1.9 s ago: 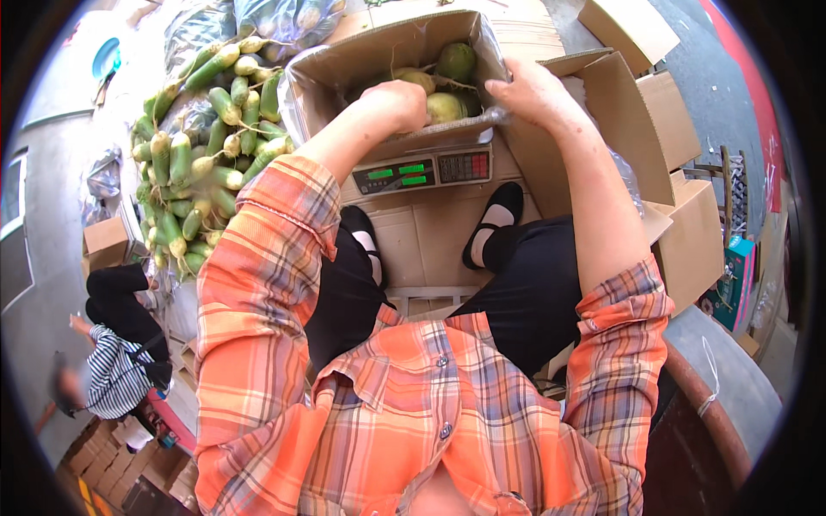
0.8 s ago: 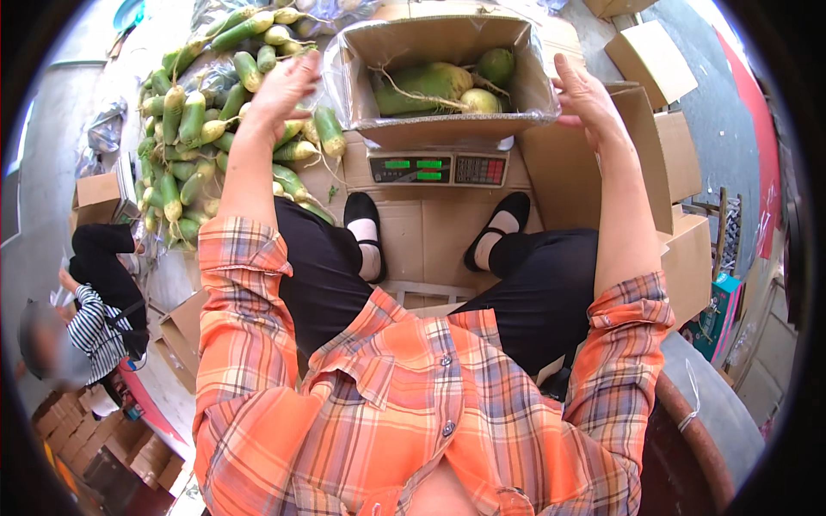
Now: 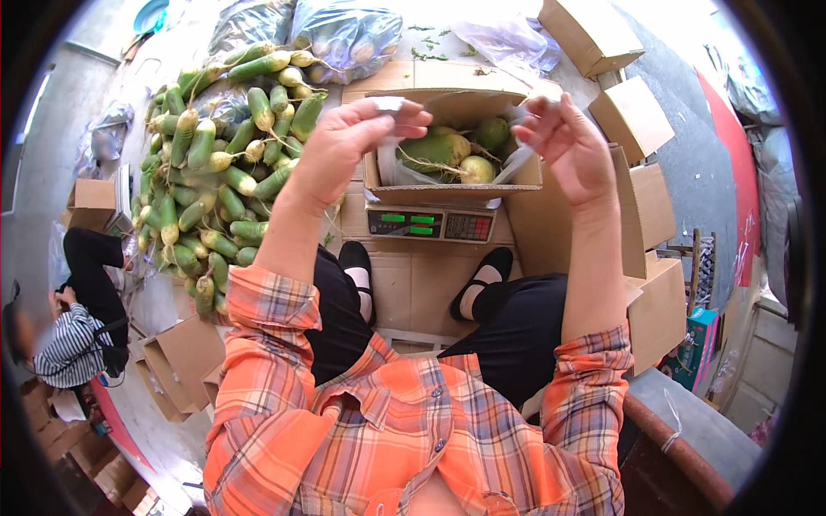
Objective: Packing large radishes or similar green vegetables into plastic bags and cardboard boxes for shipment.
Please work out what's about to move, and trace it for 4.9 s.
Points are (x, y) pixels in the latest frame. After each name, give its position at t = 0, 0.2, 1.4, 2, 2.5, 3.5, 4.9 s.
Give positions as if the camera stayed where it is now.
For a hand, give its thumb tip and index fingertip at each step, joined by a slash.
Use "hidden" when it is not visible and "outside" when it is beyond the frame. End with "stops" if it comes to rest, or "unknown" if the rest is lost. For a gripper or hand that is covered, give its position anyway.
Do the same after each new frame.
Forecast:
left hand: (388, 118)/(414, 112) (408, 122)/(441, 108) (405, 142)/(405, 141) (451, 118)/(458, 133) (469, 139)/(469, 143) (501, 194)/(476, 166) (305, 331)/(301, 328)
right hand: (569, 100)/(544, 99) (514, 88)/(472, 86) (493, 158)/(492, 168) (503, 107)/(477, 108) (475, 120)/(459, 122) (532, 154)/(528, 149) (549, 135)/(552, 126)

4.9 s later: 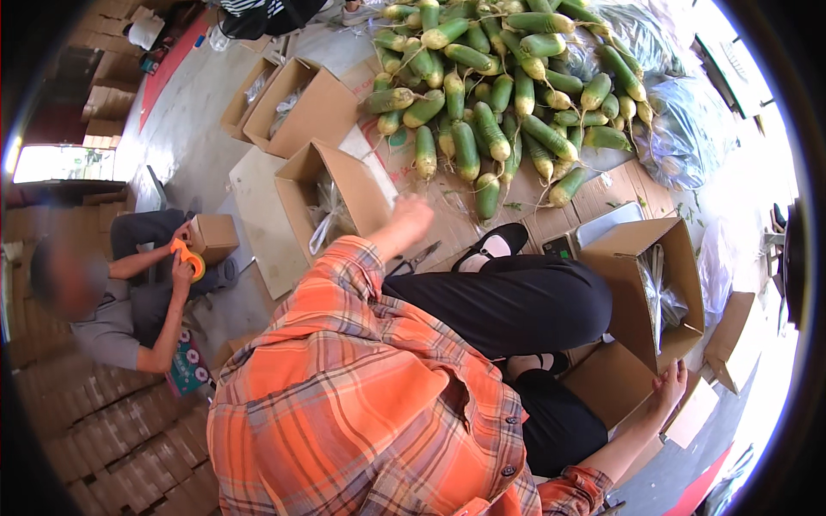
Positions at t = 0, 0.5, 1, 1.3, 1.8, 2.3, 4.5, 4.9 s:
cardboard box with bagged radishes: (643, 290) (643, 290) (643, 290) (643, 290) (643, 290) (662, 288) (412, 218) (412, 218)
packed open cardboard box: (332, 203) (330, 199) (313, 217) (302, 227) (294, 233) (331, 216) (331, 216) hidden
left hand: (424, 224)/(424, 218) (377, 206)/(374, 191) (362, 218)/(362, 211) (355, 232)/(354, 225) (356, 233)/(354, 224) (641, 315)/(650, 301) (275, 194)/(278, 188) (373, 147)/(382, 143)
right hand: (677, 358)/(680, 356) (672, 360)/(670, 361) (669, 362)/(669, 364) (670, 362)/(672, 364) (662, 359)/(662, 361) (678, 357)/(672, 355) (649, 326)/(647, 318) (653, 310)/(655, 306)

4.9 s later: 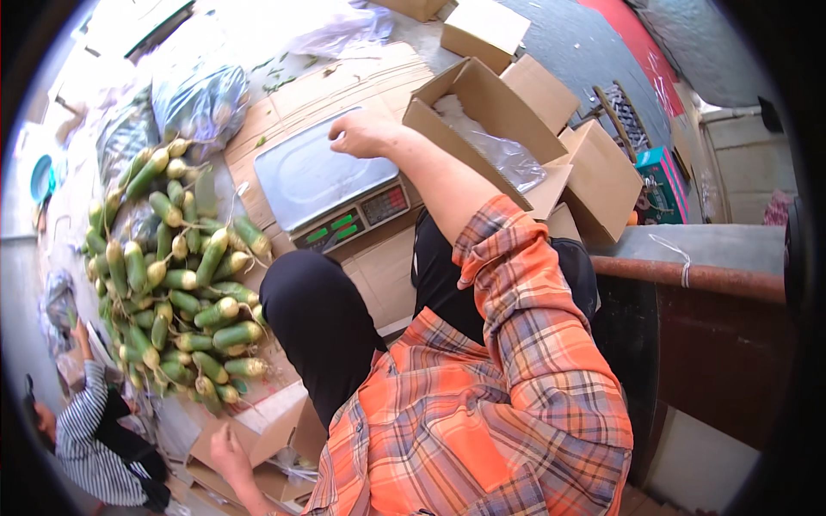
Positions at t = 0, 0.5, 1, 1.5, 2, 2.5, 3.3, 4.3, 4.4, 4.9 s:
empty brown cardboard box: (599, 181) (599, 181) (599, 181) (598, 179) (648, 106) (298, 68) (314, 139) stops
empty translucent plastic bag: (501, 155) (501, 155) (501, 155) (501, 155) (501, 155) (501, 155) (501, 155) (529, 129) (534, 127) (491, 186)
left hand: (237, 435)/(234, 427) (341, 218)/(345, 206) (338, 238)/(335, 227) (344, 242)/(340, 231) (335, 217)/(331, 201) (258, 194)/(218, 177) (293, 205)/(281, 170) (361, 185)/(347, 146) (419, 189)/(399, 126) (472, 188)/(482, 169)
right hand: (335, 148)/(335, 141) (411, 78)/(407, 72) (609, 179)/(621, 177) (617, 208)/(617, 209) (652, 132)/(655, 135) (368, 106)/(373, 100) (493, 112)/(493, 105) (565, 100)/(552, 107) (560, 102)/(545, 110) (508, 120)/(496, 110)

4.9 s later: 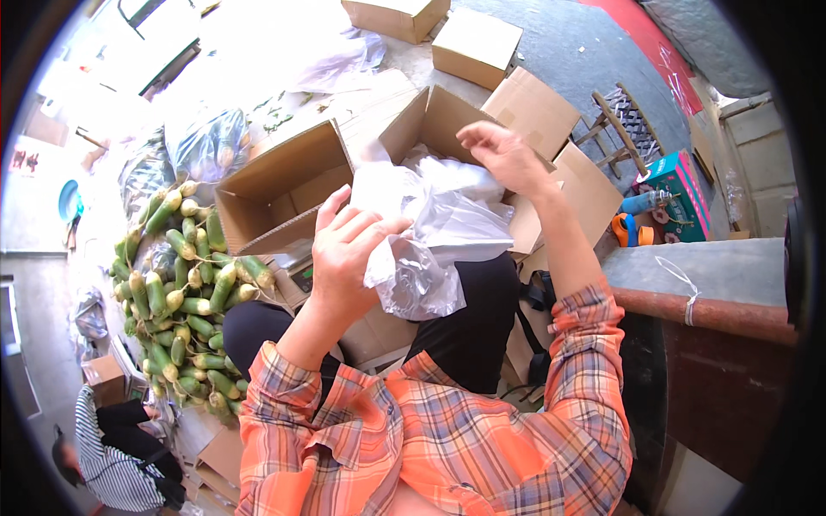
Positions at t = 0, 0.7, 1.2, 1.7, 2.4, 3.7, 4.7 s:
empty translucent plastic bag: (426, 239) (321, 266) (282, 300) (235, 329) (228, 327) (286, 258) (268, 254)
left hand: (401, 243)/(405, 226) (215, 274)/(220, 249) (187, 302)/(203, 286) (170, 344)/(191, 332) (164, 348)/(183, 323) (298, 273)/(301, 268) (201, 313)/(188, 312)
right hand: (469, 153)/(455, 144) (472, 183)/(475, 175) (389, 268)/(387, 262) (291, 289)/(303, 308) (290, 248)/(289, 293) (307, 273)/(321, 255) (364, 121)/(349, 150)

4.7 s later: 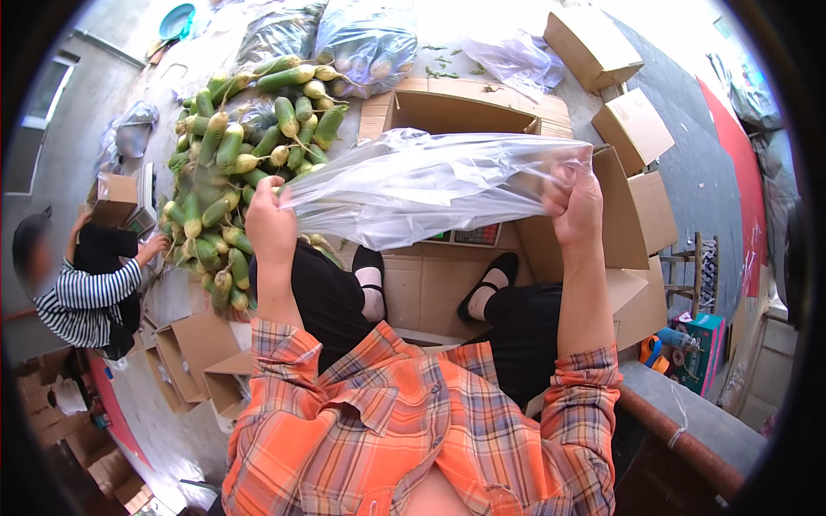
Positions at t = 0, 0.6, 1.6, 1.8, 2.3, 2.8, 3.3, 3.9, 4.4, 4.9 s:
empty brown cardboard box: (462, 135) (462, 135) (462, 135) (462, 135) (462, 135) (462, 135) (462, 135) (463, 169) (461, 156) (465, 155)
empty translucent plastic bag: (432, 187) (443, 207) (453, 158) (465, 154) (472, 154) (449, 160) (445, 146) (463, 173) (460, 155) (464, 156)
left hand: (299, 193)/(284, 183) (332, 143)/(338, 130) (312, 141)/(324, 132) (337, 131)/(353, 128) (348, 120)/(362, 117) (359, 105)/(373, 118) (379, 101)/(374, 87) (394, 121)/(391, 121) (405, 124)/(398, 111) (404, 119)/(407, 111)
right hand: (590, 150)/(562, 159) (556, 195)/(550, 185) (588, 155)/(577, 146) (590, 147)/(586, 137) (474, 139)/(468, 127) (441, 175)/(451, 152) (421, 157)/(427, 157) (412, 193)/(391, 183) (451, 179)/(453, 161) (540, 153)/(537, 154)

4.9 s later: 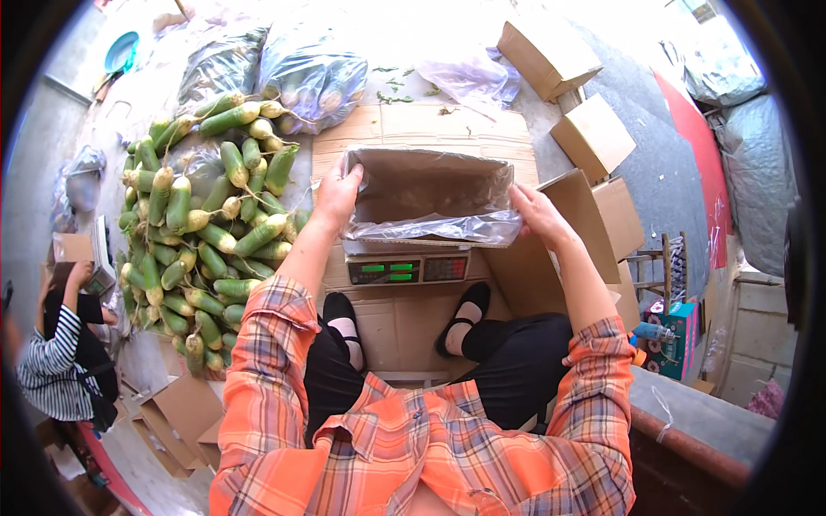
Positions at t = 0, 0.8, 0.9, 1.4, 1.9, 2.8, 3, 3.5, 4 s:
empty translucent plastic bag: (430, 203) (429, 195) (428, 196) (427, 205) (422, 206) (422, 217) (434, 223) (422, 210) (422, 210)
left hand: (361, 167)/(364, 155) (347, 167)/(362, 169) (347, 180)/(360, 185) (348, 232)/(351, 215) (333, 243)/(337, 226) (418, 217)/(439, 205) (426, 220)/(439, 209) (450, 203)/(460, 179) (258, 313)/(255, 305)
right hand: (510, 192)/(505, 190) (515, 213)/(517, 197) (504, 213)/(519, 181) (500, 226)/(511, 177) (501, 224)/(509, 175) (495, 237)/(508, 180) (501, 236)/(514, 178) (493, 218)/(507, 169) (487, 204)/(498, 164)

